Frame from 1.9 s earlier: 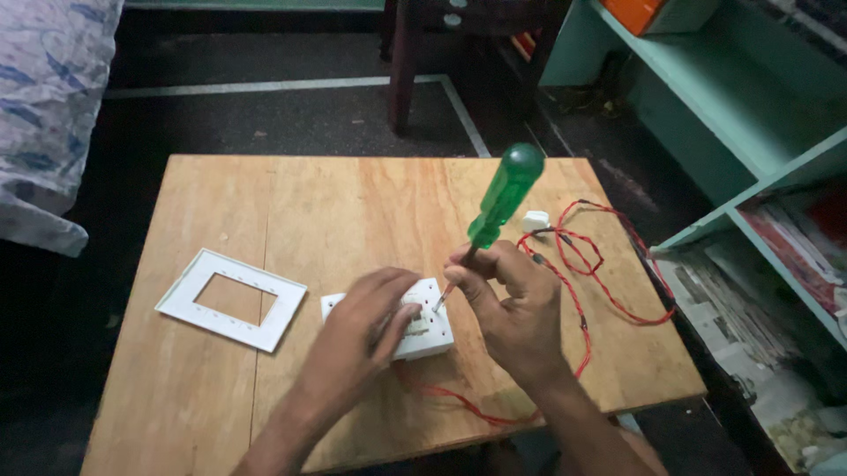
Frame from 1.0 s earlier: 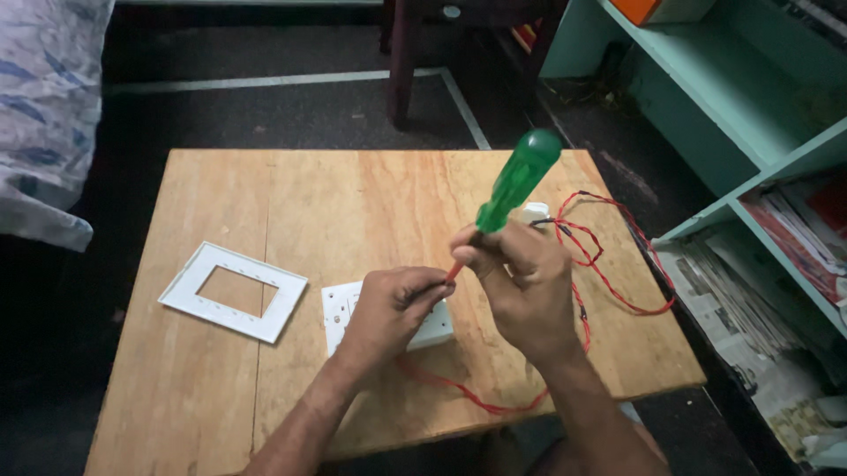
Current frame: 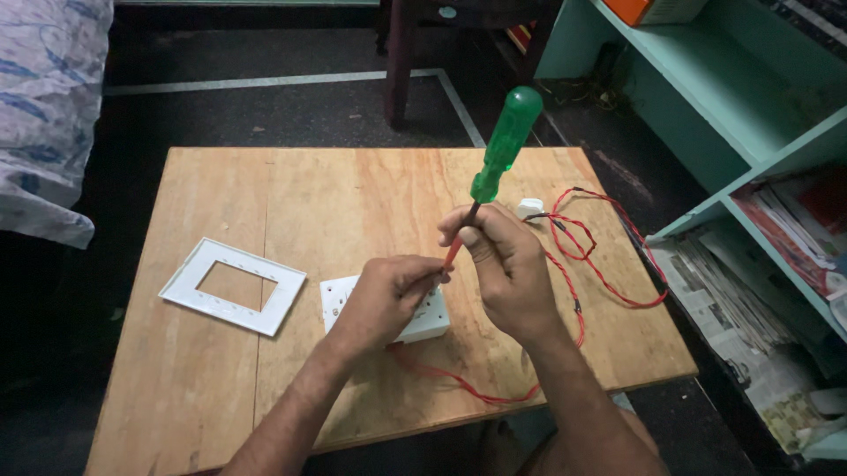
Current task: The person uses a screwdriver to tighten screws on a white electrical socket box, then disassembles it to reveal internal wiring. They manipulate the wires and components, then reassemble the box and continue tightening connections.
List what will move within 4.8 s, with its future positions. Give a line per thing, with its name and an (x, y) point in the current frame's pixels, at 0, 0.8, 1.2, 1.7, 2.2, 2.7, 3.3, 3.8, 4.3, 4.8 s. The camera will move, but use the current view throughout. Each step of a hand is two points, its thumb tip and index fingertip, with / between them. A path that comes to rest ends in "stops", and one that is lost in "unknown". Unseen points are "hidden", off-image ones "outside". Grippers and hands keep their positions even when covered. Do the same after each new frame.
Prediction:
green-handled screwdriver: (483, 190) (471, 202) (475, 196) (462, 203) (461, 205) (466, 199) (457, 196) (469, 195) (460, 191) (512, 165)
left hand: (436, 281)/(448, 268) (470, 215)/(473, 204) (462, 224)/(479, 214) (467, 232)/(473, 218) (465, 231)/(452, 228) (460, 234)/(478, 217) (464, 232)/(467, 226) (462, 239)/(458, 224) (462, 236)/(443, 233) (438, 240)/(441, 225)
right hand: (462, 229)/(448, 227) (453, 240)/(441, 236) (459, 240)/(449, 227) (444, 248)/(430, 250) (431, 265)/(433, 253) (441, 258)/(435, 246) (444, 260)/(434, 246) (437, 260)/(433, 245) (433, 271)/(432, 251) (451, 259)/(446, 244)

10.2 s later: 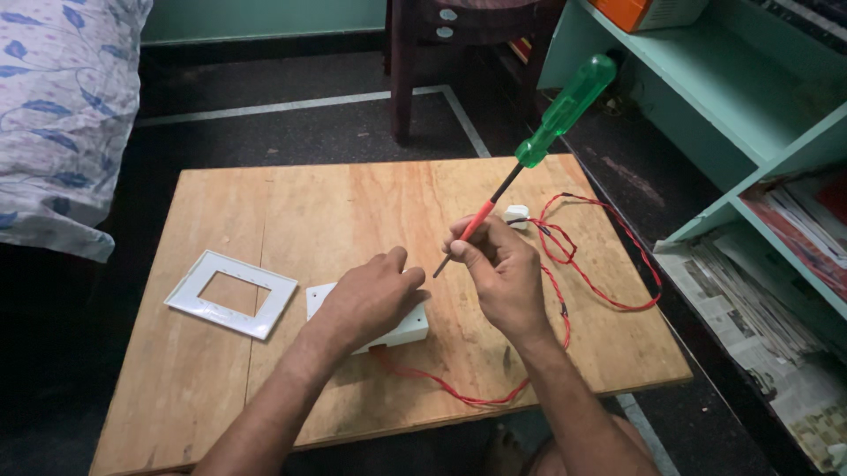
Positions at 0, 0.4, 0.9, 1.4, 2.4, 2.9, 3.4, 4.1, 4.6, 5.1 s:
green-handled screwdriver: (528, 157) (497, 168) (470, 175) (449, 174) (466, 172) (470, 190) (461, 178) (464, 179) (496, 164) (495, 163)
left hand: (422, 297)/(407, 290) (412, 271)/(413, 266) (414, 282)/(422, 276) (419, 280)/(419, 279) (428, 276)/(431, 269) (426, 283)/(424, 275) (425, 278)/(427, 273) (428, 278)/(429, 263) (413, 294)/(409, 294) (386, 283)/(389, 261)
right hand: (455, 242)/(453, 229) (437, 253)/(437, 243) (424, 261)/(423, 251) (421, 260)/(417, 245) (425, 255)/(421, 232) (420, 260)/(419, 234) (430, 255)/(422, 222) (419, 264)/(421, 225) (442, 242)/(445, 211) (441, 241)/(441, 213)

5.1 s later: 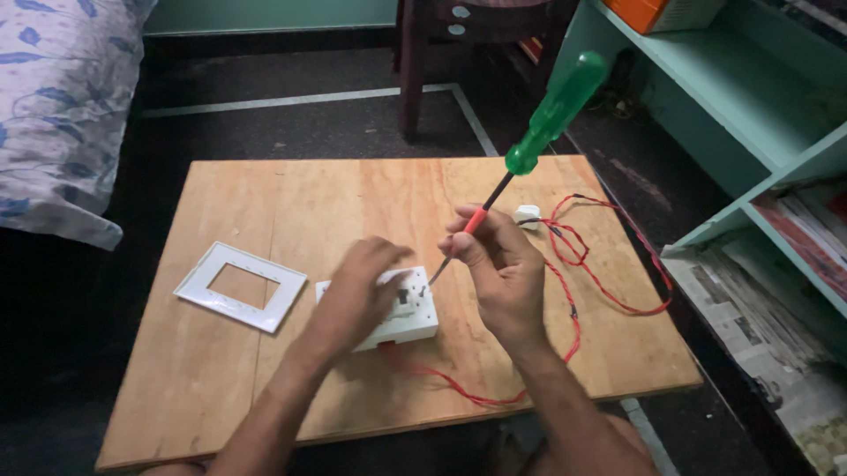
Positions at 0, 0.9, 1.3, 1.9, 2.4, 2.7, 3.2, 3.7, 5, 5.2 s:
green-handled screwdriver: (519, 163) (389, 206) (385, 204) (350, 212) (343, 221) (342, 225) (348, 213) (348, 222) (351, 223) (352, 212)
left hand: (402, 279)/(406, 257) (327, 282)/(334, 274) (332, 281)/(340, 276) (328, 262)/(345, 230) (330, 261)/(332, 239) (343, 257)/(325, 251) (336, 268)/(341, 242) (346, 265)/(328, 259) (322, 262)/(336, 249) (341, 266)/(347, 247)
right hand: (460, 239)/(461, 211) (346, 274)/(344, 258) (342, 275)/(343, 258) (336, 268)/(338, 268) (343, 275)/(330, 277) (327, 280)/(330, 267) (341, 278)/(330, 272) (333, 286)/(332, 271) (337, 284)/(327, 271) (343, 281)/(322, 274)

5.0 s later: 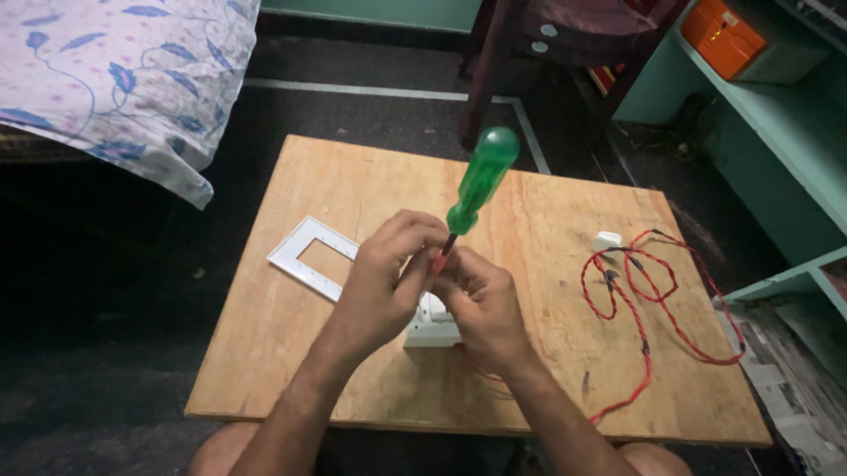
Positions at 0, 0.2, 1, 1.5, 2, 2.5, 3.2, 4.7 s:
green-handled screwdriver: (459, 222) (462, 212) (458, 219) (463, 200) (459, 200) (459, 210) (476, 215) (467, 207)
left hand: (430, 255)/(447, 245) (447, 262)/(456, 245) (454, 264)/(441, 242) (444, 253)/(440, 239) (445, 254)/(457, 236) (447, 254)/(432, 243) (443, 261)/(452, 228) (452, 252)/(437, 241)

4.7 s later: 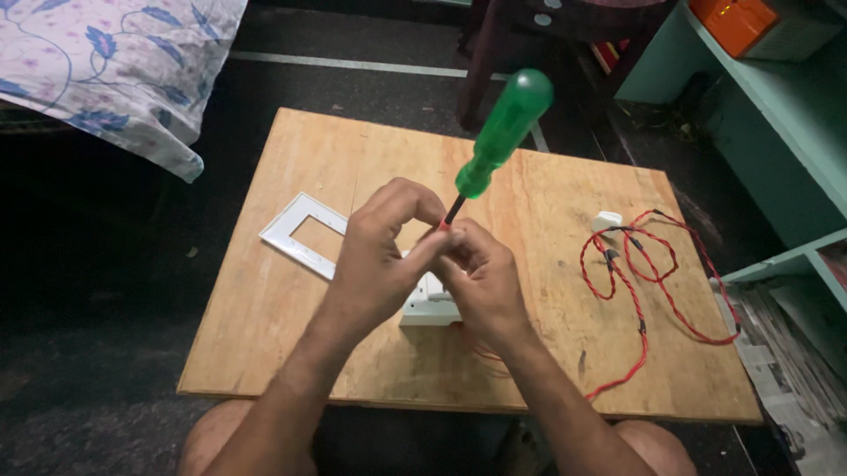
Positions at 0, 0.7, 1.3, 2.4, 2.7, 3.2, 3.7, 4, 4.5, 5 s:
green-handled screwdriver: (471, 184) (481, 154) (454, 152) (459, 176) (442, 186) (456, 190) (458, 181) (458, 189) (455, 195) (464, 193)
left hand: (456, 230)/(441, 218) (449, 234)/(455, 205) (443, 224)/(444, 211) (451, 235)/(457, 211) (450, 234)/(449, 220) (457, 230)/(437, 223) (453, 231)/(460, 214) (458, 237)/(462, 222) (450, 235)/(441, 220) (459, 235)/(459, 214)
right hand: (427, 252)/(427, 242) (442, 239)/(431, 228) (439, 234)/(434, 228) (433, 247)/(421, 237) (431, 259)/(422, 245) (432, 255)/(425, 248) (438, 253)/(427, 249) (435, 258)/(420, 250) stops

